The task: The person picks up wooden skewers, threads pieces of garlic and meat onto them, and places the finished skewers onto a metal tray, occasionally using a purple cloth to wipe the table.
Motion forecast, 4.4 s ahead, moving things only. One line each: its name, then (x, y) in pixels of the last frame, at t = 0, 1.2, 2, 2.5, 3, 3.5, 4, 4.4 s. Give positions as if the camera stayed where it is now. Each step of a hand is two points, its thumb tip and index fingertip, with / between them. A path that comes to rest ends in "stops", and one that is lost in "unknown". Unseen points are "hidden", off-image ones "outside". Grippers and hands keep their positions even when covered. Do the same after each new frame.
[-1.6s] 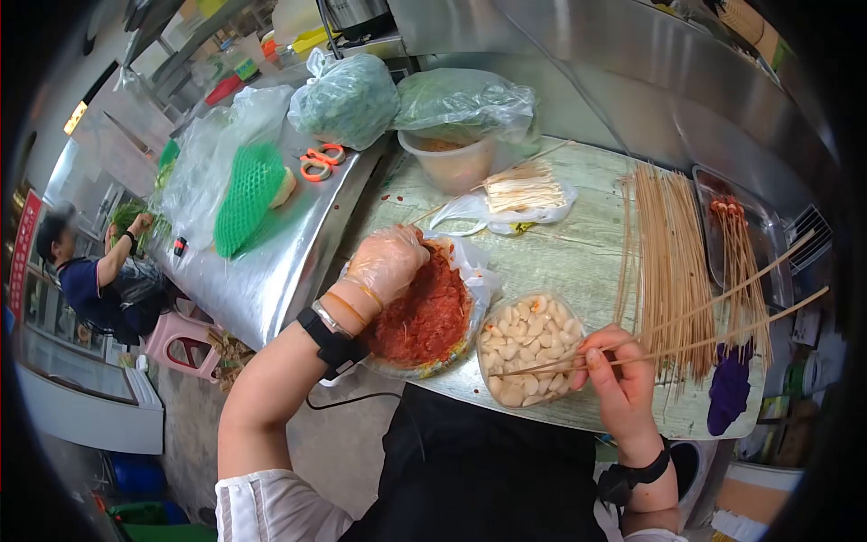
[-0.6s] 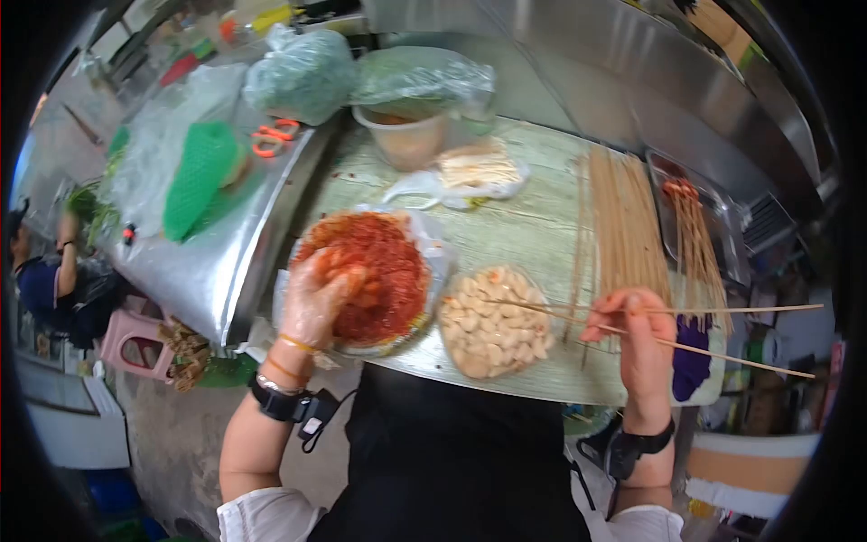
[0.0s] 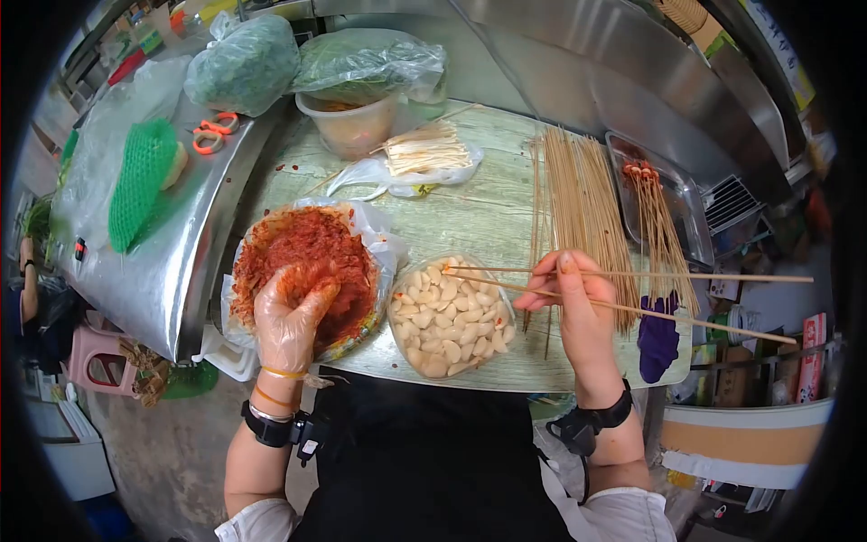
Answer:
pair of wooden skewers: (629, 291) (562, 398) (526, 407) (563, 404) (525, 432) (462, 445) (430, 428) (445, 430)
piece of red marinated meat: (317, 280) (349, 313) (352, 300) (342, 295) (338, 286) (322, 293) (318, 288) (313, 293)
peeled garlic clove: hidden (345, 293) (344, 285) (335, 279) (331, 275) (318, 275) (317, 274) hidden
left hand: (326, 285)/(325, 271) (324, 308)/(342, 284) (328, 300)/(343, 273) (324, 292)/(330, 269) (321, 289)/(325, 267) (308, 289)/(309, 265) stops
right hand: (563, 258)/(535, 272) (543, 382)/(511, 368) (498, 390)/(469, 364) (468, 362)/(445, 354) (413, 369)/(408, 362) (369, 385)/(354, 337) (383, 383)/(350, 359) (394, 381)/(375, 361)

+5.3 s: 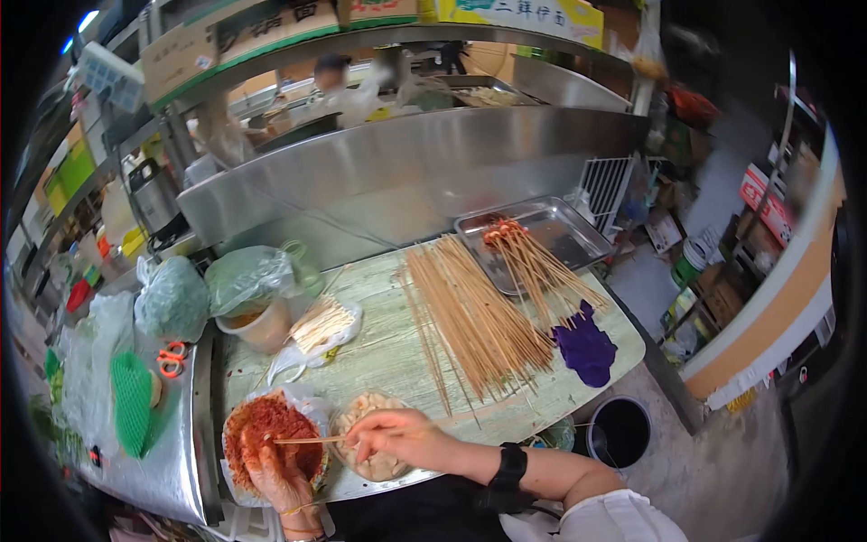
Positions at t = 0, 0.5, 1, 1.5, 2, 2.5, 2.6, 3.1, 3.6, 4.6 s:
bundle of bare wooden skewers: (469, 317) (469, 317) (469, 317) (469, 317) (469, 317) (460, 311) (451, 310) (483, 310) (512, 383) (575, 427)
pair of wooden skewers: (386, 431) (539, 261) hidden hidden hidden hidden hidden hidden hidden hidden
piece of red marinated meat: (274, 442) (497, 232) hidden hidden hidden hidden hidden hidden hidden hidden
left hand: (262, 451)/(245, 433) (263, 447)/(243, 430) (258, 452)/(244, 436) (262, 451)/(248, 433) (267, 452)/(253, 432) (268, 453)/(252, 432) (267, 453)/(252, 433) (269, 453)/(256, 434) (274, 454)/(265, 436) (275, 451)/(267, 434)
right hand: (368, 436)/(354, 433) (533, 245)/(525, 243) (535, 300)/(552, 259) (564, 303)/(567, 281) (463, 305)/(469, 301) (471, 339)/(499, 301) (441, 349)/(472, 299) (500, 358)/(508, 335) (555, 453)/(566, 434) (586, 478)/(597, 458)

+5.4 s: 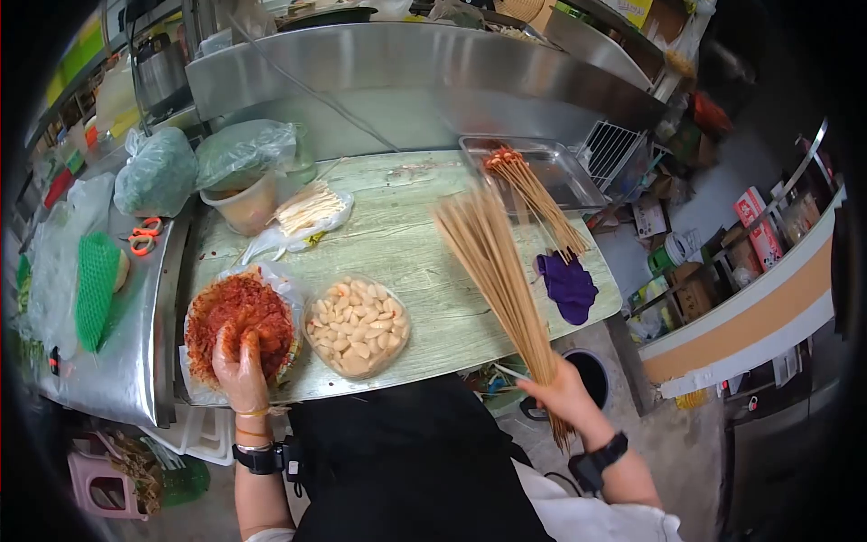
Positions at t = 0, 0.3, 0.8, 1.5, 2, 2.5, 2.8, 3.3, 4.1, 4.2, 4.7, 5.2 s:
bundle of bare wooden skewers: (509, 304) (414, 268) (388, 276) (384, 272) (383, 274) (385, 274) (383, 275) (381, 279) (388, 279) stops
purple cloth: (568, 286) (568, 286) (568, 286) (568, 286) (568, 286) (568, 286) (568, 286) (568, 286) (565, 287) (578, 298) (477, 140) (409, 165)
left hand: (248, 334)/(241, 318) (248, 337)/(241, 322) (250, 338)/(241, 326) (252, 335)/(244, 326) (249, 338)/(240, 328) (251, 337)/(242, 326) (251, 338)/(244, 327) (247, 339)/(235, 327) (246, 341)/(230, 329) (248, 340)/(233, 329) (252, 340)/(249, 331) (256, 343)/(253, 334)
right hand: (519, 384)/(524, 361) (420, 300)/(432, 272) (405, 281)/(410, 258) (405, 271)/(404, 250) (397, 270)/(399, 249) (401, 260)/(405, 242) (390, 267)/(393, 251) (395, 260)/(401, 243) (576, 305)/(583, 280) (588, 310)/(595, 287) (483, 147)/(486, 121) (402, 164)/(406, 150)

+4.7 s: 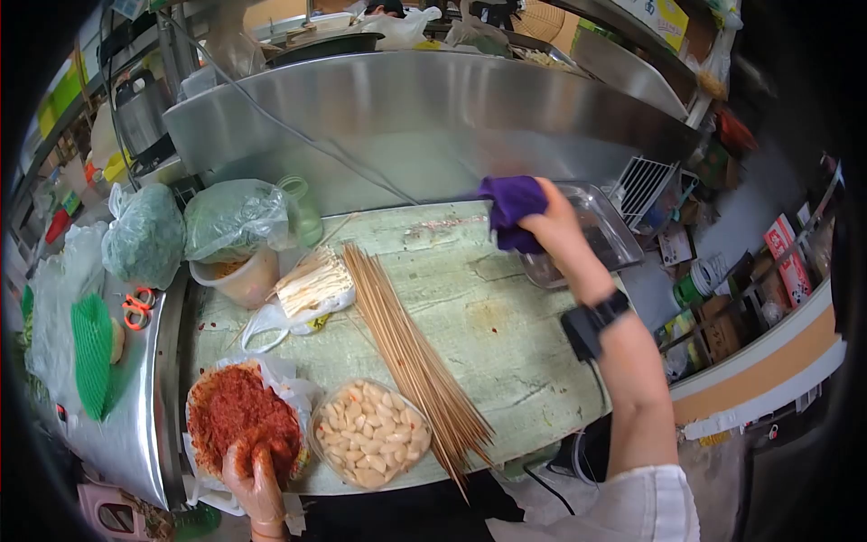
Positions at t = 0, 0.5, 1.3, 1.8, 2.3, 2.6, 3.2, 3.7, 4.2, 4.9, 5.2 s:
bundle of bare wooden skewers: (409, 352) (409, 352) (409, 352) (409, 352) (409, 352) (409, 352) (409, 352) (443, 334) (489, 282) (486, 292) (486, 292)
purple cloth: (513, 211) (429, 224) (503, 354) (565, 448) (549, 418) (632, 418) (619, 371) stops
right hand: (520, 220)/(523, 183) (421, 223)/(425, 204) (513, 376)/(506, 370) (575, 462)/(572, 456) (559, 427)/(556, 417) (633, 410)/(633, 398) (485, 392)/(500, 340) (444, 364)/(444, 325) (476, 274)/(490, 255) (532, 404)/(533, 409) (542, 448)/(547, 448)

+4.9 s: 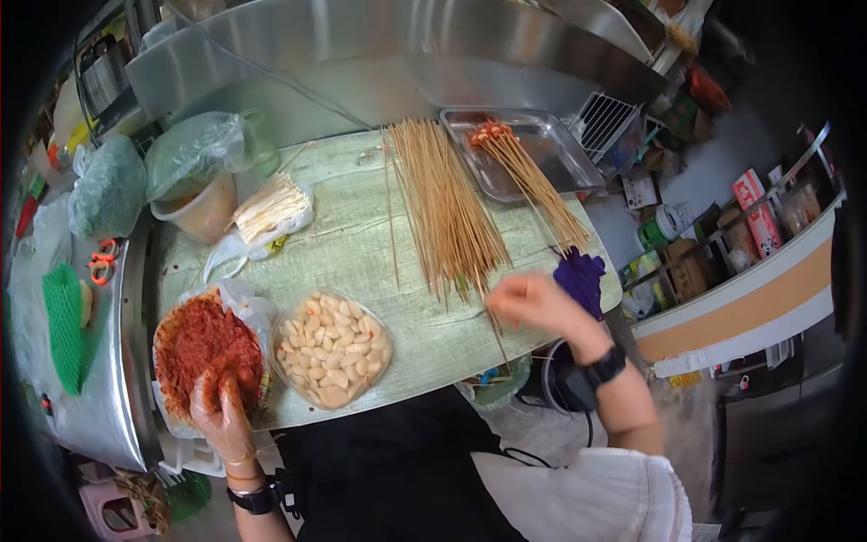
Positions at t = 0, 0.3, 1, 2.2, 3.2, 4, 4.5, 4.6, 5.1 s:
pair of wooden skewers: hidden hidden hidden hidden hidden (476, 212) (447, 288) (456, 288) (453, 301)
left hand: (225, 379)/(221, 367) (226, 379)/(221, 368) (221, 379)/(210, 368) (224, 381)/(219, 364) (233, 383)/(221, 363) (172, 382)/(164, 358) (161, 387)/(159, 380) (173, 378)/(168, 373) (196, 353)/(184, 353)
right hand: (493, 308)/(494, 315) (509, 360)/(514, 361) (517, 300)/(519, 299) (562, 320)/(558, 317) (480, 194)/(483, 197) (455, 210)/(444, 212) (441, 264)/(423, 278) (449, 267)/(431, 284) (439, 283)/(424, 300)

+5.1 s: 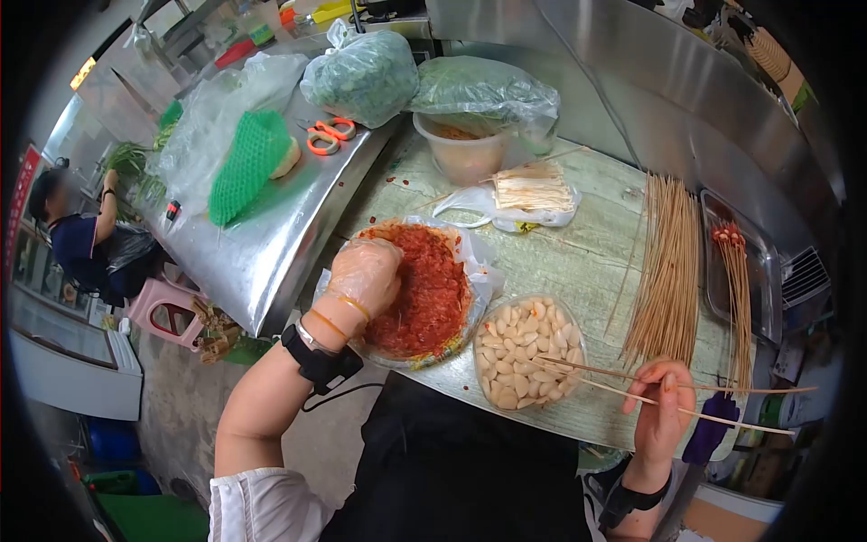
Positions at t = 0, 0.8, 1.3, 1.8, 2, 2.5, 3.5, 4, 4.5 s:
pair of wooden skewers: (671, 396) (689, 398) (685, 380) (675, 394) (678, 399) (700, 389) (691, 481) (642, 492) (599, 493)
piece of red marinated meat: hidden (403, 304) (406, 299) (412, 310) (414, 313) (459, 333) (486, 345) (494, 341) (466, 330)
peeled garlic clove: hidden hidden hidden hidden hidden hidden hidden (490, 333) (462, 316)
left hand: (396, 277)/(383, 269) (396, 293)/(403, 282) (394, 288)/(400, 283) (400, 299)/(404, 294) (403, 304)/(407, 297) (434, 319)/(451, 312) (473, 330)/(487, 300) (472, 342)/(493, 317) (445, 329)/(459, 306)
right hand: (672, 375)/(651, 379) (668, 363)/(642, 360) (644, 343)/(616, 352) (623, 363)/(601, 378) (610, 363)/(591, 377) (679, 355)/(640, 362) (648, 437)/(629, 416) (624, 459)/(599, 440) (549, 445)/(546, 424)

